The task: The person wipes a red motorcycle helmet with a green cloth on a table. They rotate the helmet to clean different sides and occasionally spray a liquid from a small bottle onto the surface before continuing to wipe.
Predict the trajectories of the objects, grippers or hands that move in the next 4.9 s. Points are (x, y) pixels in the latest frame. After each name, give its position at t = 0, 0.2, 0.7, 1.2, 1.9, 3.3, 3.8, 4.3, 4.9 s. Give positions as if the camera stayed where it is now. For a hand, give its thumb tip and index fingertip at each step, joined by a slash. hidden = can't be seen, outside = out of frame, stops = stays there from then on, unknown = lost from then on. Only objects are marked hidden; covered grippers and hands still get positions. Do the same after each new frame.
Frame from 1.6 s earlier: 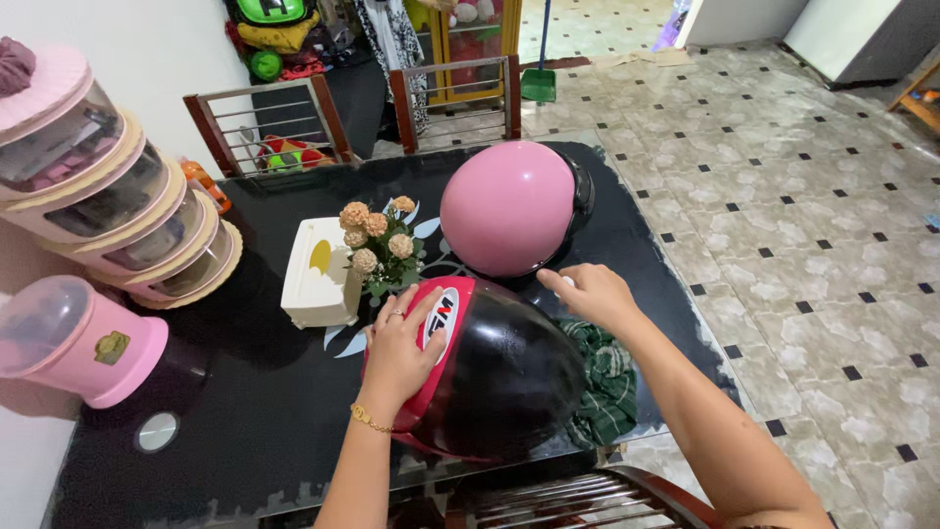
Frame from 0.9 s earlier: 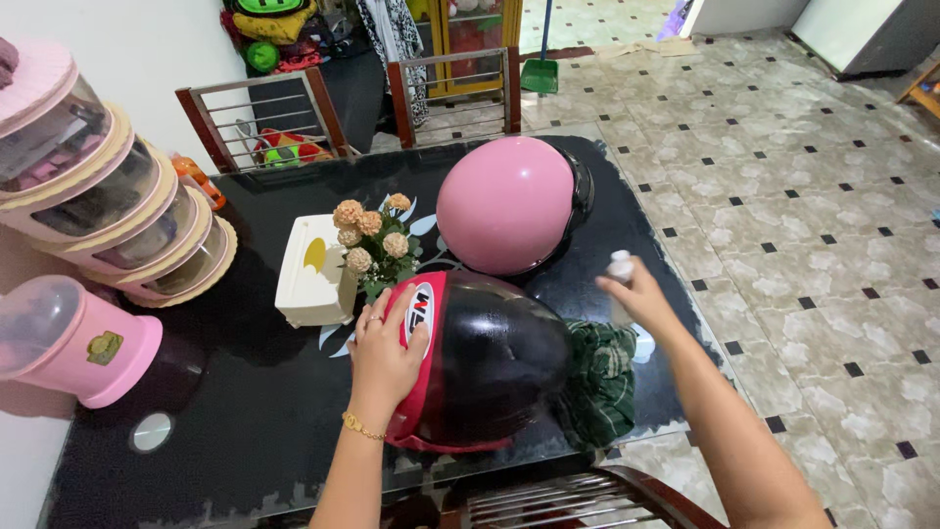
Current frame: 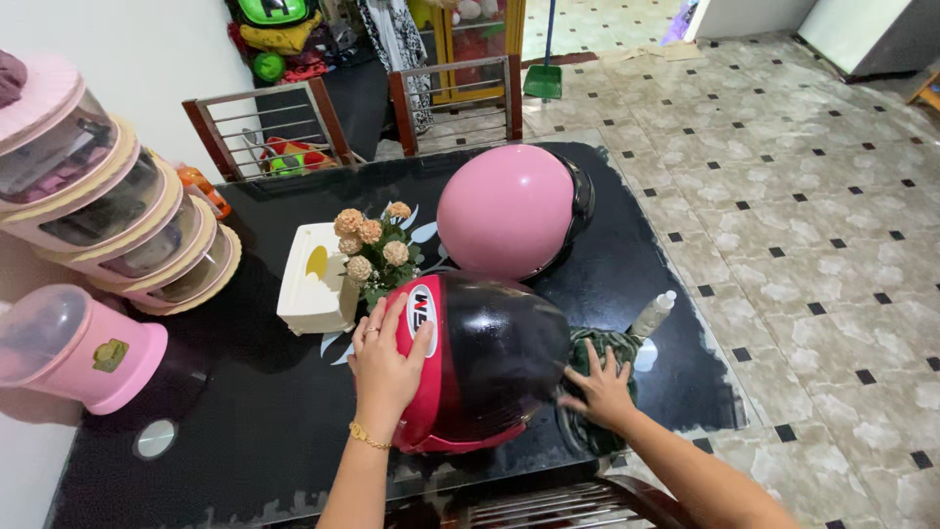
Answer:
red motorcycle helmet with dark visor: (467, 360) (469, 360) (455, 362) (466, 362) (459, 361) (457, 362) (453, 373) (465, 371) (455, 364)
green plaid cloth: (596, 385) (586, 369) (484, 344) (465, 263) (501, 278) (458, 358) (458, 311) (420, 271) (445, 346)
left hand: (430, 329)/(404, 299) (428, 328)/(402, 297) (428, 323)/(401, 295) (431, 325)/(411, 294) (428, 328)/(414, 298) (401, 329)/(389, 303) (393, 333)/(390, 307) (413, 339)/(403, 307) (390, 326)/(383, 303)
right hand: (564, 403)/(558, 362) (586, 346)/(581, 330) (471, 428)/(460, 395) (469, 255)/(467, 256) (519, 320)/(515, 303) (466, 417)/(459, 402) (449, 371)/(440, 344) (443, 276)/(435, 274) (453, 415)/(435, 396)

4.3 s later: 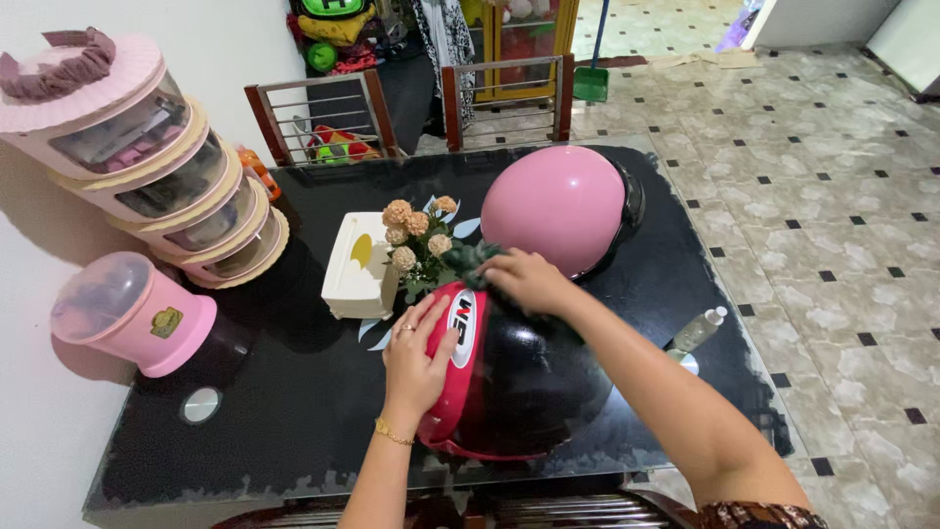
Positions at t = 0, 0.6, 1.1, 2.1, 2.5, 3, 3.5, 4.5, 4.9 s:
red motorcycle helmet with dark visor: (502, 369) (492, 362) (473, 360) (486, 366) (488, 366) (490, 357) (510, 359) (528, 362) (522, 357)
green plaid cloth: (479, 264) (495, 345) (580, 313) (559, 407) (611, 404) (534, 336) (550, 326) (587, 286) (555, 322)
left hand: (454, 332)/(446, 300) (432, 318)/(426, 295) (421, 336)/(394, 302) (443, 330)/(431, 299) (446, 328)/(436, 295) (457, 317)/(445, 288) (506, 303)/(489, 289) (517, 333)/(504, 296) (504, 318)/(492, 284)
right hand: (487, 274)/(478, 271) (491, 411)/(474, 390) (597, 283)/(576, 279) (541, 324)/(525, 330) (627, 342)/(606, 350) (512, 381)/(496, 360) (536, 353)/(528, 323) (572, 242)/(569, 237) (532, 355)/(531, 321)

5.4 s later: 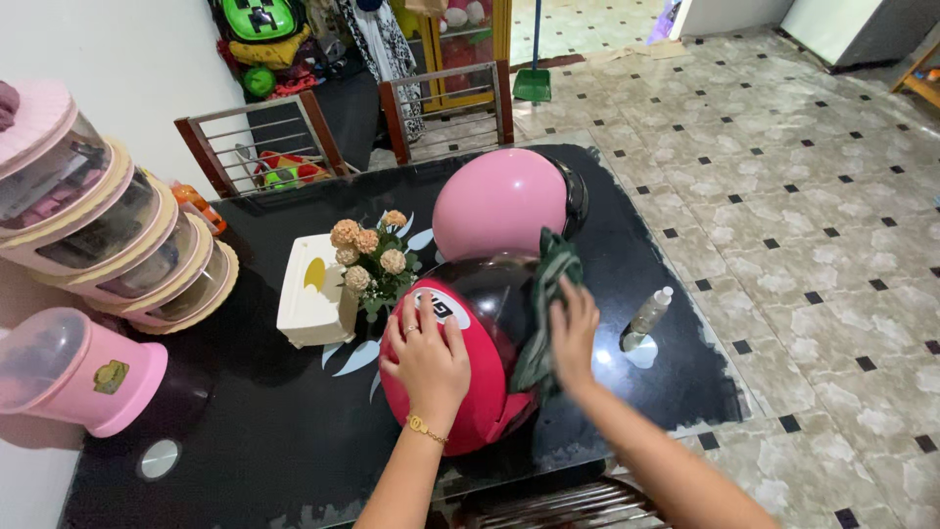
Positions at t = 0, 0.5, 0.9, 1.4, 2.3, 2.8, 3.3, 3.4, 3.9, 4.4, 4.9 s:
red motorcycle helmet with dark visor: (474, 353) (468, 356) (475, 363) (484, 364) (479, 362) (471, 359) (464, 368) (460, 372) (453, 371) (447, 372) (453, 386)
green plaid cloth: (546, 309) (534, 308) (500, 314) (541, 313) (526, 296) (530, 379) (474, 338) (466, 342) (534, 330) (517, 339) (547, 364)
left hand: (452, 320)/(424, 293) (466, 329)/(428, 301) (470, 351)/(431, 308) (487, 368)/(483, 344) (469, 345)/(437, 306) (454, 341)/(421, 309) (430, 375)/(385, 361) (421, 358)/(382, 321) (447, 348)/(383, 312) (422, 342)/(363, 320) (395, 353)/(374, 339)
right hand: (554, 307)/(564, 280) (531, 310)/(536, 283) (492, 356)/(490, 318) (538, 313)/(536, 278) (509, 269)/(505, 257) (521, 429)/(516, 425) (464, 375)/(460, 334) (451, 387)/(446, 343) (532, 351)/(536, 298) (507, 354)/(523, 305) (523, 333)/(506, 330)

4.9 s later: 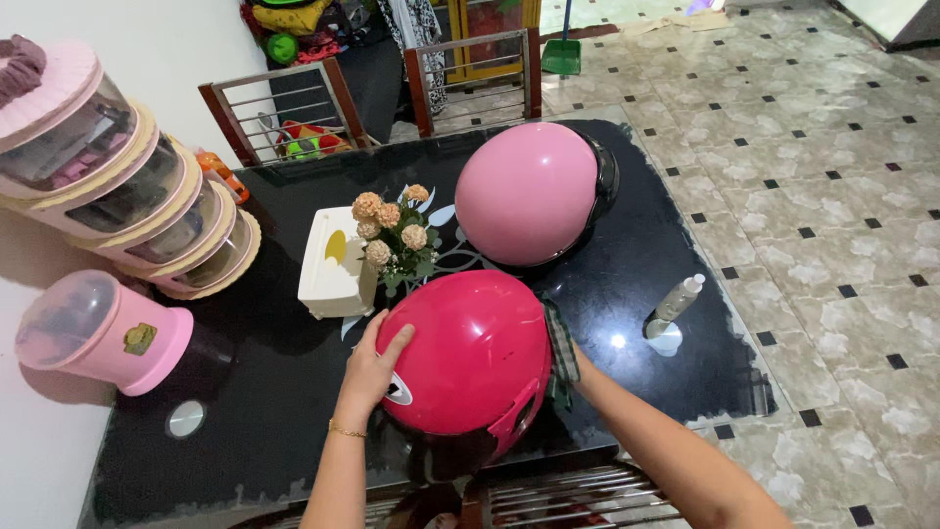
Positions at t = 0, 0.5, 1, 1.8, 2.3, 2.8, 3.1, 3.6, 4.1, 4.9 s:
red motorcycle helmet with dark visor: (464, 367) (469, 353) (465, 346) (463, 346) (470, 351) (473, 348) (461, 348) (451, 353) (451, 356) (471, 353)
green plaid cloth: (560, 350) (538, 303) (457, 339) (476, 332) (505, 284) (530, 286) (507, 313) (496, 288) (507, 340) (509, 392)
left hand: (407, 332)/(386, 316) (389, 292)/(380, 282) (414, 312)/(398, 274) (415, 317)/(386, 288) (432, 317)/(397, 288) (437, 319)/(401, 288) (417, 315)/(389, 290) (389, 315)/(370, 296) (394, 317)/(377, 296) (422, 316)/(393, 288)
right hand: (536, 317)/(519, 313) (525, 277)/(540, 259) (431, 402)/(420, 376) (455, 376)/(448, 341) (491, 273)/(505, 251) (516, 275)/(519, 253) (482, 356)/(499, 297) (491, 290)/(487, 262) (499, 373)/(503, 331) (500, 455)/(487, 436)

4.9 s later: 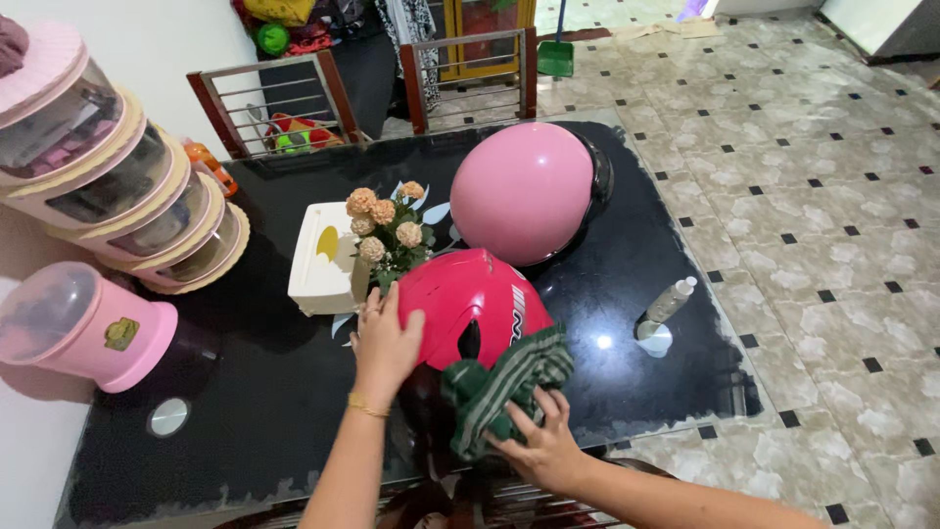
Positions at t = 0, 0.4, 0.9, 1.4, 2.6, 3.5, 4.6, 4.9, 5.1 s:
red motorcycle helmet with dark visor: (468, 350) (477, 356) (480, 348) (478, 365) (512, 346) (498, 344) stops
green plaid cloth: (507, 389) (521, 327) (465, 348) (523, 291) (611, 362) (591, 351) (535, 297) (528, 322) (616, 273)
left hand: (420, 313)/(391, 285) (444, 309)/(411, 279) (441, 309)/(429, 280) (448, 328)/(422, 289) (464, 344)/(457, 280) (468, 304)/(439, 274) (465, 305)/(461, 274) stops
right hand: (497, 452)/(485, 434) (520, 345)/(517, 316) (460, 409)/(449, 388) (528, 289)/(522, 265) (600, 347)/(578, 347) (581, 352)/(600, 321) (534, 321)/(540, 290) (553, 346)/(527, 310) (626, 306)/(588, 271)

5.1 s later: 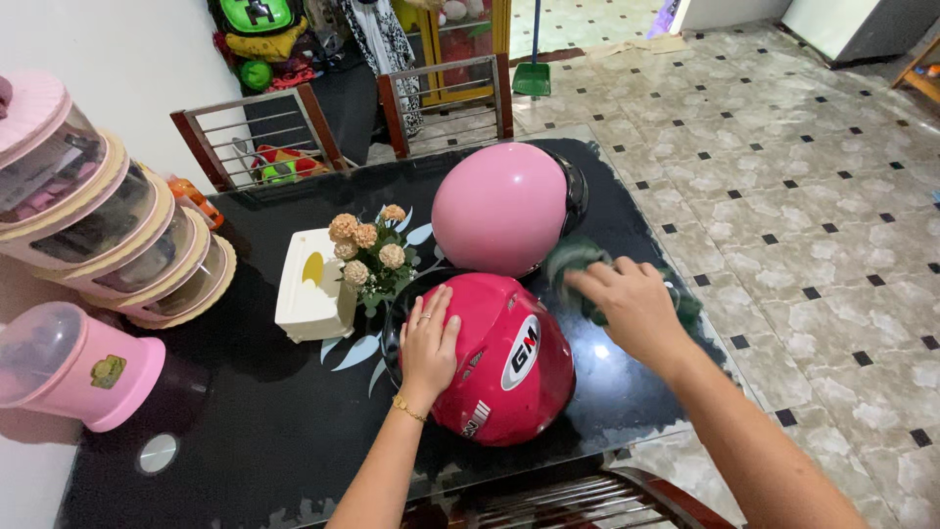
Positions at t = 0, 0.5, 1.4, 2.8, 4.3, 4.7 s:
green plaid cloth: (595, 279) (528, 338) (535, 353) (519, 337) (636, 394) (636, 394)
small clear spray bottle: (652, 306) (652, 306) (652, 306) (652, 306) (649, 308) (626, 353)
left hand: (454, 319)/(449, 289) (455, 324)/(449, 293) (480, 334)/(470, 298) (473, 360)/(461, 297) (513, 369)/(468, 303) (505, 357)/(467, 302)
right hand: (606, 311)/(568, 279) (507, 357)/(515, 309) (510, 395)/(523, 355) (488, 401)/(491, 362) (631, 297)/(653, 289) (615, 316)/(601, 347)

